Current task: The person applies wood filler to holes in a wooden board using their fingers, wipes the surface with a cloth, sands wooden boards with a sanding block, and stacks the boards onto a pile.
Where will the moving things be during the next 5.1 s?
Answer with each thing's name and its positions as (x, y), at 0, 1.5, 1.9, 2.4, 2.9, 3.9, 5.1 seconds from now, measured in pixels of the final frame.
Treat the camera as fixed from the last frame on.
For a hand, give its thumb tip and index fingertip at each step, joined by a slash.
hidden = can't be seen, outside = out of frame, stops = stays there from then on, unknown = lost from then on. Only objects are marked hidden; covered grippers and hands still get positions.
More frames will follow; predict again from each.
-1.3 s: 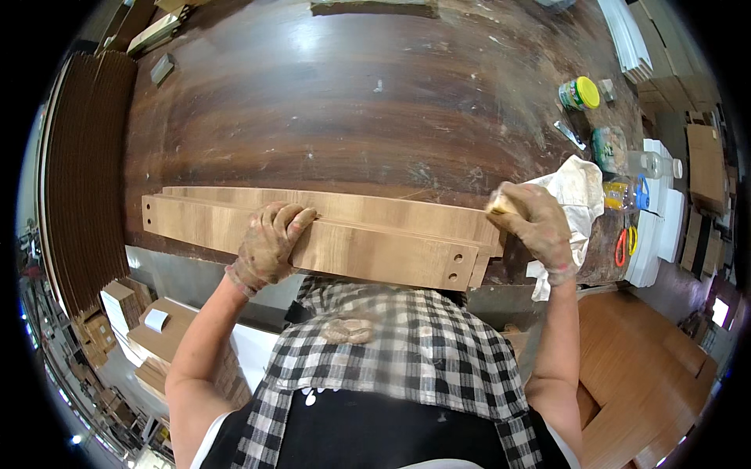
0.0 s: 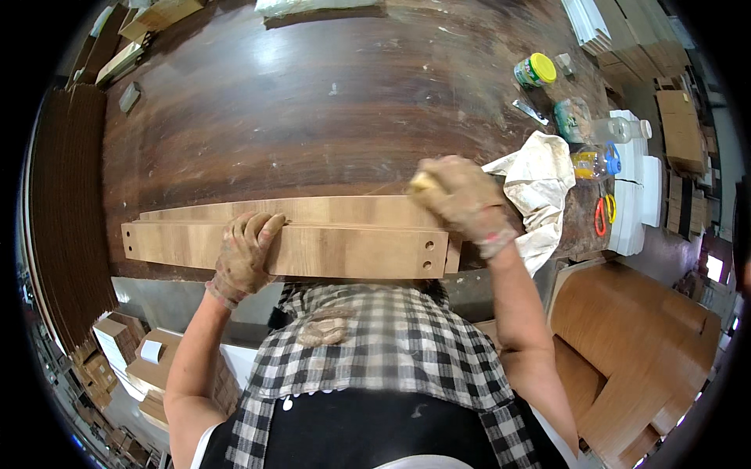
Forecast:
tan sandpaper-wrapped sanding block: (424, 186) (535, 180) (477, 104) (143, 213) (191, 198) (314, 177) (301, 165)
long wooden board with end holes: (282, 250) (258, 246) (256, 241) (275, 228) (287, 225) (263, 236) (250, 221)
left hand: (275, 259)/(282, 217) (282, 246)/(288, 214) (315, 232)/(320, 203) (355, 207)/(368, 197) (364, 223)/(359, 215) (327, 230)/(332, 204) (262, 248)/(275, 253)
right hand: (434, 195)/(436, 175) (548, 173)/(552, 152) (475, 107)/(496, 65) (141, 215)/(140, 200) (191, 201)/(187, 186) (314, 178)/(305, 163) (303, 150)/(296, 131)

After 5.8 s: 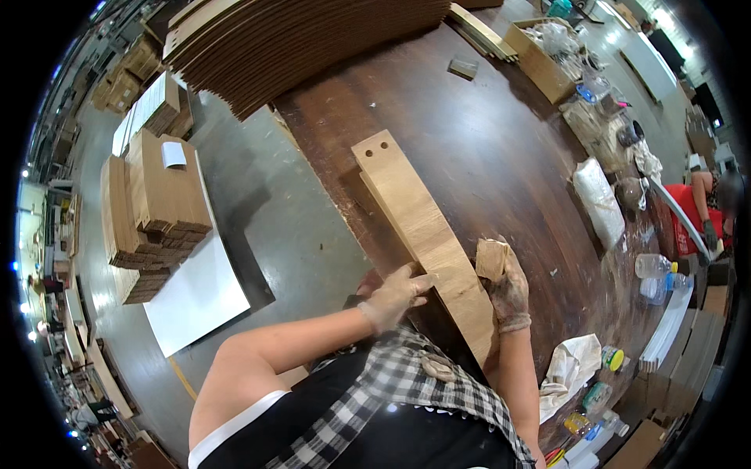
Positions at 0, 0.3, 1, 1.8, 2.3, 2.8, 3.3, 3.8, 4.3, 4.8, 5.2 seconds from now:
tan sandpaper-wrapped sanding block: (492, 259) (502, 261) (522, 225) (374, 133) (426, 122) (356, 156) (488, 180) (528, 270) (572, 372) (586, 407) (610, 393)
long wooden board with end holes: (444, 258) (445, 265) (460, 287) (484, 319) (479, 310) (489, 329) (480, 321) (465, 295) (468, 306) (477, 328) (473, 326)
long wooden board with end holes: hidden hidden (455, 280) (471, 303) (467, 293) (476, 315) (468, 308) hidden hidden hidden hidden
left hand: (438, 277)/(431, 268) (428, 290)/(429, 288) (453, 295)/(484, 276) (486, 320)/(493, 305) (482, 317)/(492, 305) (490, 327)/(497, 319) (484, 316)/(489, 307) (463, 299)/(485, 290) (431, 288)/(474, 266) (447, 322)/(497, 299) (445, 324)/(492, 295)
right hand: (509, 257)/(497, 239) (522, 264)/(514, 243) (543, 221)/(537, 203) (377, 138)/(373, 135) (434, 125)/(430, 113) (355, 161)/(357, 157) (497, 185)/(498, 165) (536, 281)/(548, 263) (576, 382)/(586, 373) (587, 415)/(595, 411) (615, 392)/(619, 392)

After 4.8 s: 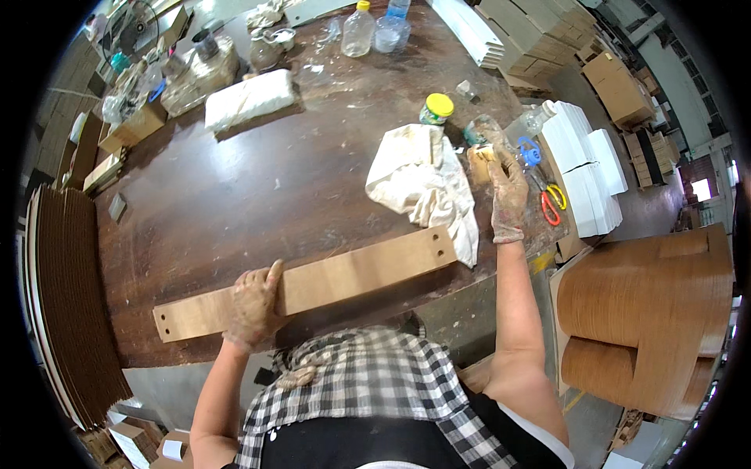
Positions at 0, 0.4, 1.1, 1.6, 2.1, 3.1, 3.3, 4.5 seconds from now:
tan sandpaper-wrapped sanding block: (480, 163) (488, 119) (489, 143) stops
long wooden board with end holes: (305, 287) (305, 288) (268, 269) (259, 273) (209, 274) (128, 304) (116, 302) (126, 314)
long wooden board with end holes: hidden hidden (272, 277) (265, 285) (219, 283) (140, 305) (140, 306) (139, 313)
long wooden board with end holes: (279, 283) (279, 283) (279, 283) (279, 283) (286, 285) (262, 297) (265, 297) (267, 286)
left hand: (290, 314)/(277, 262) (294, 315)/(272, 265) (244, 314)/(233, 260) (244, 312)/(233, 257) (208, 312)/(193, 262) (144, 317)/(121, 298) (134, 315)/(108, 297) (143, 326)/(118, 303)
right hand: (492, 163)/(497, 148) (491, 112)/(497, 105) (466, 227)/(461, 216) (429, 239)/(424, 227) (345, 265)/(335, 246) (245, 288)/(234, 281) (248, 289)/(237, 281) (251, 290)/(240, 284)

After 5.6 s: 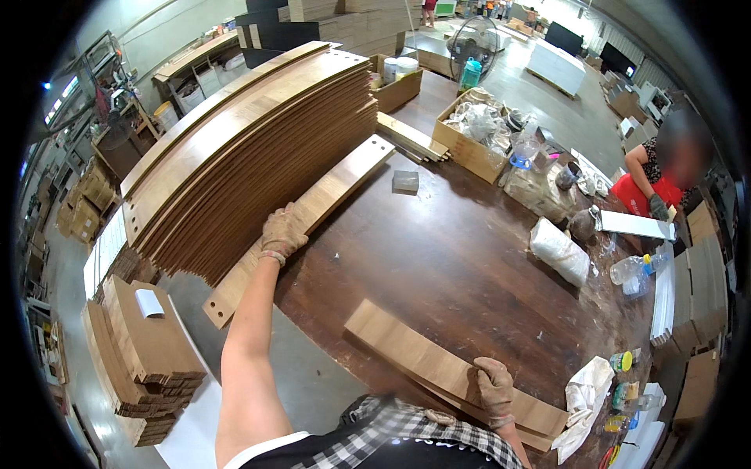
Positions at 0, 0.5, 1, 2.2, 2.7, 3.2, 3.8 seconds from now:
long wooden board with end holes: (454, 373) (452, 376) (457, 381) (432, 379) (448, 387) (450, 379) (466, 343)
long wooden board with end holes: hidden (444, 377) (453, 381) (455, 398) hidden hidden (452, 383)
long wooden board with end holes: (446, 387) (446, 387) (442, 391) (459, 407) hidden hidden (449, 395)
left hand: (304, 239)/(289, 205) (423, 352)/(440, 316) (427, 390)/(458, 356) (428, 380)/(443, 361) (429, 395)/(464, 364) (454, 394)/(475, 370) (464, 366)/(486, 335)
right hand: (481, 373)/(478, 363) (492, 387)/(491, 377) (476, 427)/(475, 418) (495, 427)/(475, 421) (498, 434)/(481, 430) (505, 425)/(506, 417) (481, 420)/(486, 383)

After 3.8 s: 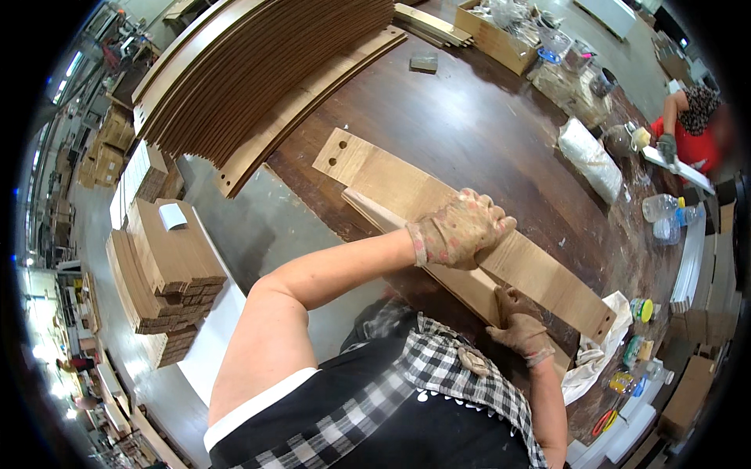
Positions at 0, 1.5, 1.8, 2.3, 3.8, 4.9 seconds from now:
long wooden board with end holes: (481, 234) (482, 282) (479, 281) (500, 295) (298, 97) (303, 89)
long wooden board with end holes: (464, 281) hidden (476, 288) hidden (303, 105) (310, 97)
long wooden board with end holes: (458, 293) hidden hidden hidden (308, 110) (314, 101)
left hand: (474, 255)/(502, 224) (434, 270)/(477, 243) (426, 260)/(473, 235) (439, 271)/(480, 242) (327, 108)/(320, 97) (390, 128)/(383, 110)
right hand: (488, 331)/(500, 289) (555, 367)/(561, 357) (573, 371)/(577, 362) (568, 361)/(568, 350) (550, 301)/(551, 287) (560, 367)/(576, 365)

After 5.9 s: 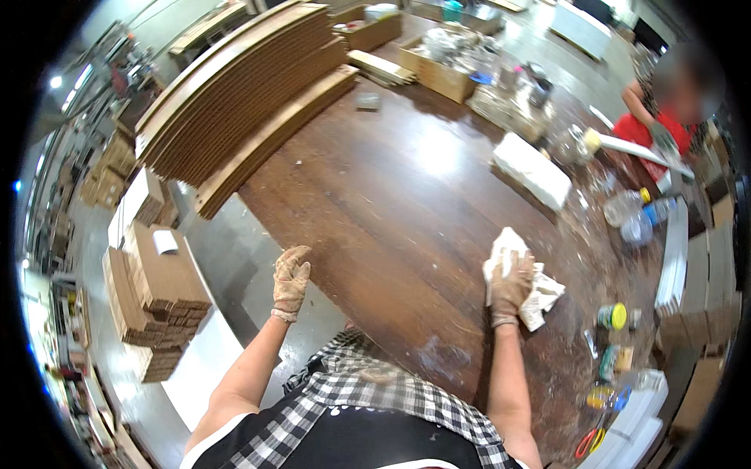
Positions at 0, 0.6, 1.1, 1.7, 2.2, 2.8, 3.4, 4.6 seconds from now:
stained white cloth: (518, 277) (348, 169) (294, 166) (385, 132) (435, 307) (431, 297) (542, 449) hidden
small grey block: (367, 102) (367, 102) (367, 102) (367, 102) (355, 93) (493, 131) (492, 135) hidden
left hand: (309, 265)/(308, 249) (250, 222)/(252, 211) (242, 219)/(244, 209) (263, 191)/(267, 181) (370, 118)/(366, 103) (416, 182)/(426, 174) (374, 213)/(380, 207) (222, 370)/(221, 363)
right hand: (500, 267)/(515, 252) (353, 160)/(355, 147) (282, 170)/(286, 156) (374, 138)/(379, 138) (429, 318)/(441, 301) (419, 297)/(433, 283) (543, 441)/(546, 438) (217, 336)/(209, 334)

